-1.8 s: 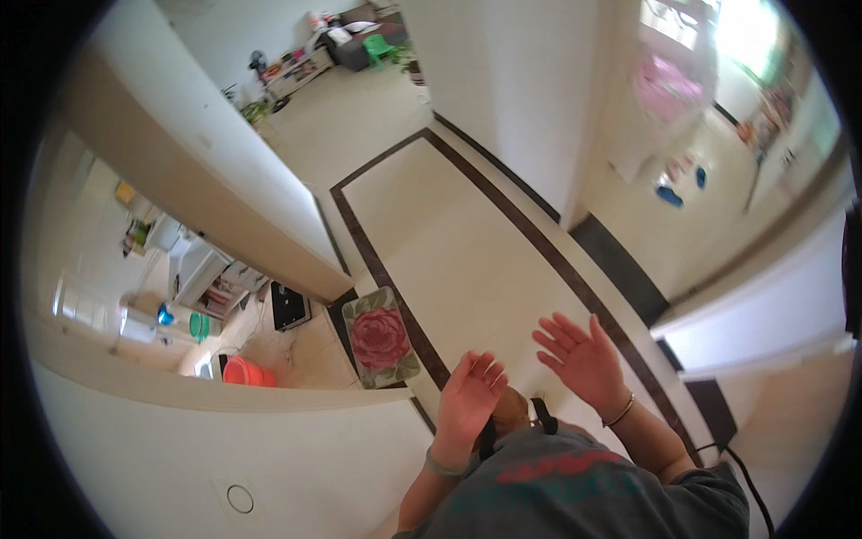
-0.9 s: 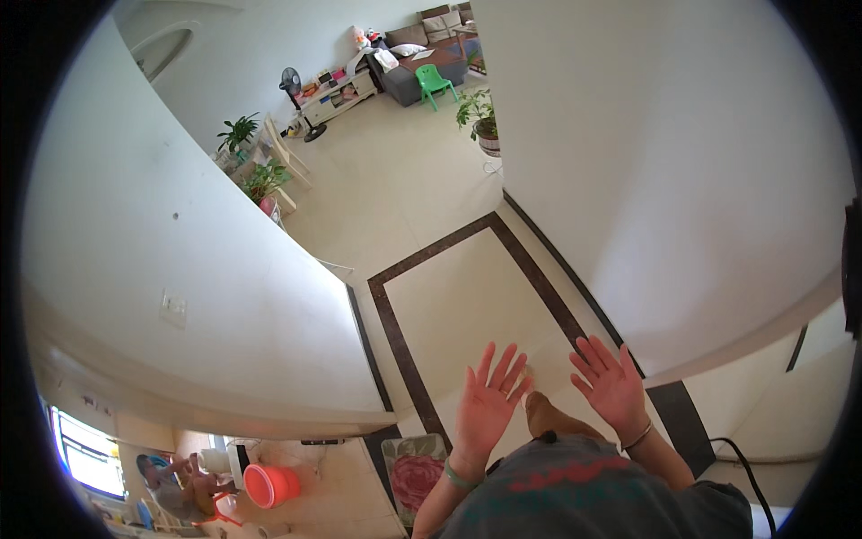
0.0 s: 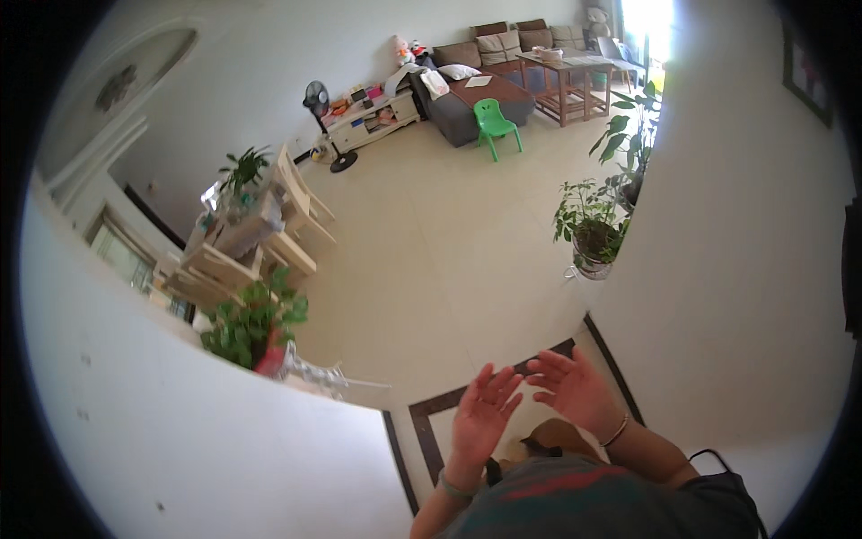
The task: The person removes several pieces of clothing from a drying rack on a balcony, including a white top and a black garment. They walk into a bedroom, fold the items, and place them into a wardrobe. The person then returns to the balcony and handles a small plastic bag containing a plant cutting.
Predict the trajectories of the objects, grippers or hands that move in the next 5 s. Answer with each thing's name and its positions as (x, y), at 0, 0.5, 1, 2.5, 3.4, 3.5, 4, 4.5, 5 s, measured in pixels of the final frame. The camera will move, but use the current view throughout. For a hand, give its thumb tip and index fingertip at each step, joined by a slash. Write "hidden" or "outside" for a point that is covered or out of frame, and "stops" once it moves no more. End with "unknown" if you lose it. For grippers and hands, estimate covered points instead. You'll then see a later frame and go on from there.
left hand: (470, 384)/(489, 365) (449, 218)/(459, 206) (448, 134)/(456, 128) (566, 51)/(575, 52) (618, 49)/(624, 50) (619, 49)/(626, 50) (642, 47)/(647, 48) (659, 49)/(663, 49) (663, 49)/(667, 50)
right hand: (579, 349)/(540, 354) (513, 182)/(488, 186) (485, 102)/(467, 104) (595, 56)/(588, 55) (640, 55)/(634, 53) (641, 55)/(635, 53) (661, 55)/(656, 53) (677, 57)/(672, 54) (680, 54)/(675, 52)

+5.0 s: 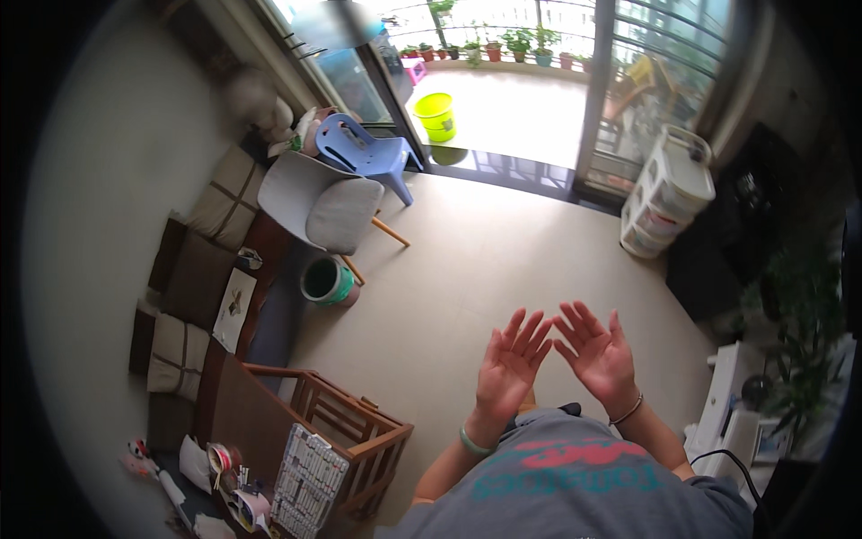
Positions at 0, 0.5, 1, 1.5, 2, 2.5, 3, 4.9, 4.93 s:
left hand: (496, 330)/(524, 308) (471, 169)/(493, 157) (442, 128)/(452, 119) (418, 132)/(423, 126) (461, 88)/(465, 83) (488, 50)/(492, 47) (471, 36)/(473, 34) (427, 17)/(428, 17) (426, 17)/(426, 17)
right hand: (615, 309)/(576, 301) (561, 156)/(529, 153) (499, 99)/(478, 108) (460, 100)/(448, 105) (504, 71)/(513, 73) (520, 45)/(529, 46) (495, 30)/(503, 31) (437, 10)/(437, 10) (435, 10)/(435, 10)

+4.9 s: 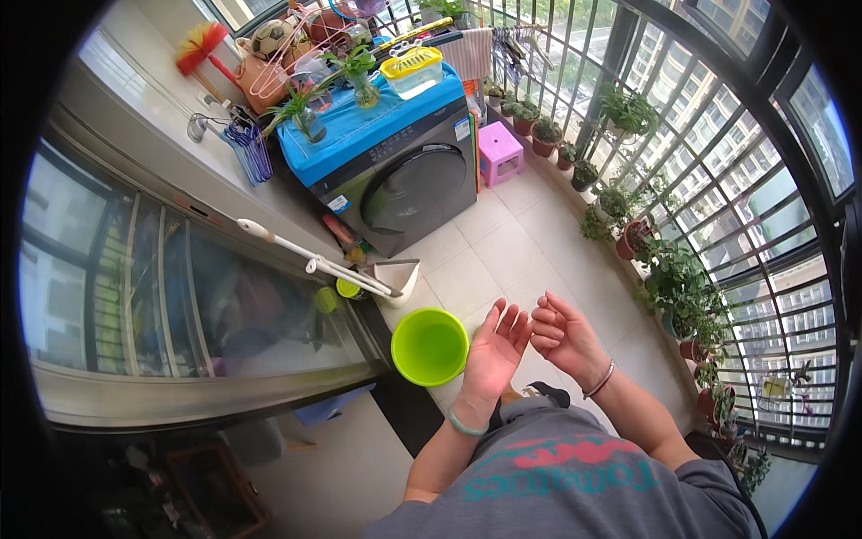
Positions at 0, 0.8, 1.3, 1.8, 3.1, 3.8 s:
left hand: (492, 312)/(500, 303) (417, 209)/(424, 199) (407, 142)/(410, 133) (373, 117)/(373, 116) (350, 100)/(353, 103) (316, 59)/(319, 56)
right hand: (551, 293)/(546, 304) (459, 176)/(450, 180) (447, 111)/(431, 119) (403, 98)/(398, 105) (368, 96)/(371, 99) (311, 49)/(314, 52)

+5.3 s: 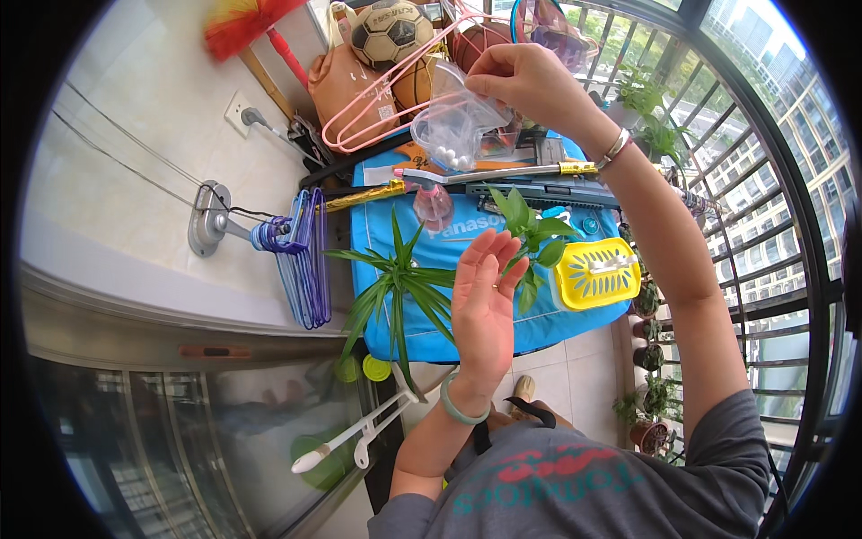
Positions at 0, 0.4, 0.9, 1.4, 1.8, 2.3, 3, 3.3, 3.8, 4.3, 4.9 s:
small clear plastic bag: (442, 136) (442, 136) (442, 136) (440, 137) (439, 137) (438, 138) (501, 241) (525, 341) (532, 376) (534, 367) (533, 332)
left hand: (490, 261)/(492, 233) (498, 275)/(500, 248) (487, 280)/(493, 259) (496, 276)/(504, 256) (490, 274)/(499, 254) (487, 277)/(495, 256) (456, 260)/(493, 237) (487, 322)/(520, 307) (496, 350)/(522, 334) (504, 339)/(528, 326) (495, 320)/(508, 311)
right hand: (474, 83)/(479, 83) (459, 73)/(463, 75) (456, 85)/(459, 87) (451, 123)/(451, 119) (437, 140)/(447, 136) (440, 125)/(443, 125) (534, 220)/(537, 215) (552, 371)/(557, 365) (563, 367)/(557, 374) (553, 360)/(535, 369) (558, 338)/(566, 329)

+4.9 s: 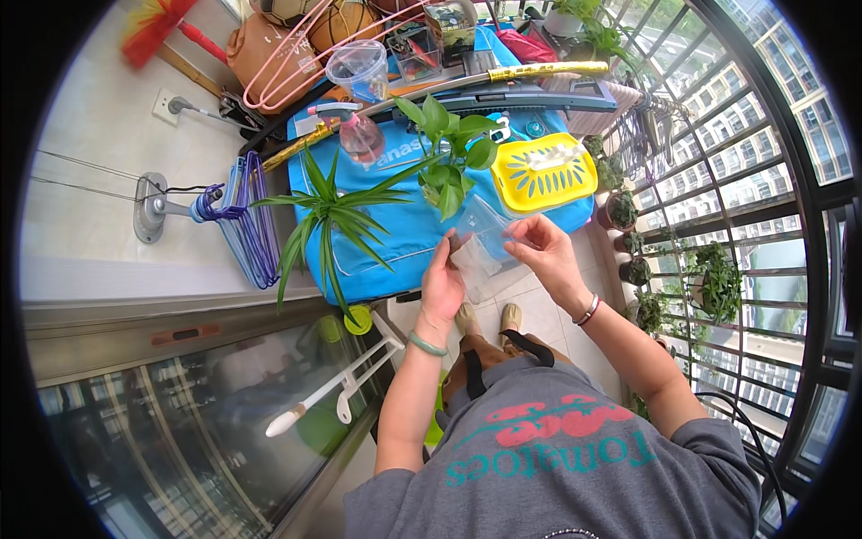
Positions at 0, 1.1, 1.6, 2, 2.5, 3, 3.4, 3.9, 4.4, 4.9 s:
small clear plastic bag: (481, 244) (483, 247) (488, 249) (499, 245) (521, 260) (521, 263) (525, 261) (525, 256) (520, 252) (518, 252)
left hand: (442, 240)/(457, 230) (476, 249)/(480, 250) (477, 250)/(474, 254) (492, 254)/(491, 251) (476, 245)/(500, 233) (481, 245)/(499, 232) (489, 243)/(506, 231) (492, 242)/(512, 232) (492, 238)/(511, 226) (494, 235)/(512, 223)
right hand: (508, 246)/(515, 235) (494, 255)/(501, 257) (502, 250)/(496, 239) (500, 243)/(498, 236) (520, 249)/(512, 239) (521, 259)/(520, 252) (527, 261)/(527, 259) (522, 258)/(524, 250) (522, 252)/(523, 245) (521, 252)/(523, 240)

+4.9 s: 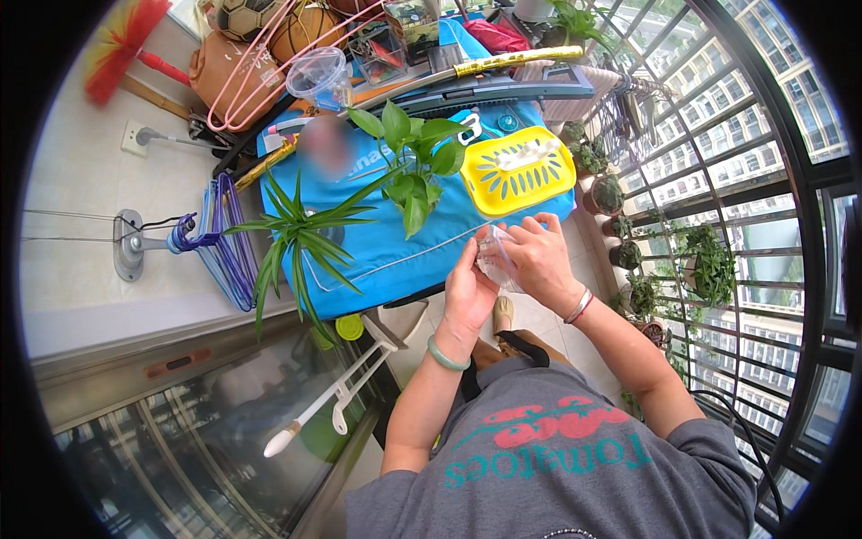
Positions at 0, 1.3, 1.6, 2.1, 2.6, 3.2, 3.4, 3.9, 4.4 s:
right hand: (499, 257)/(500, 245) (518, 190)/(522, 184) (517, 188)/(521, 183) (518, 190)/(522, 185) (517, 191)/(520, 185) (518, 191)/(520, 184) (517, 189)/(520, 184) (537, 193)/(548, 189) (541, 193)/(556, 186)

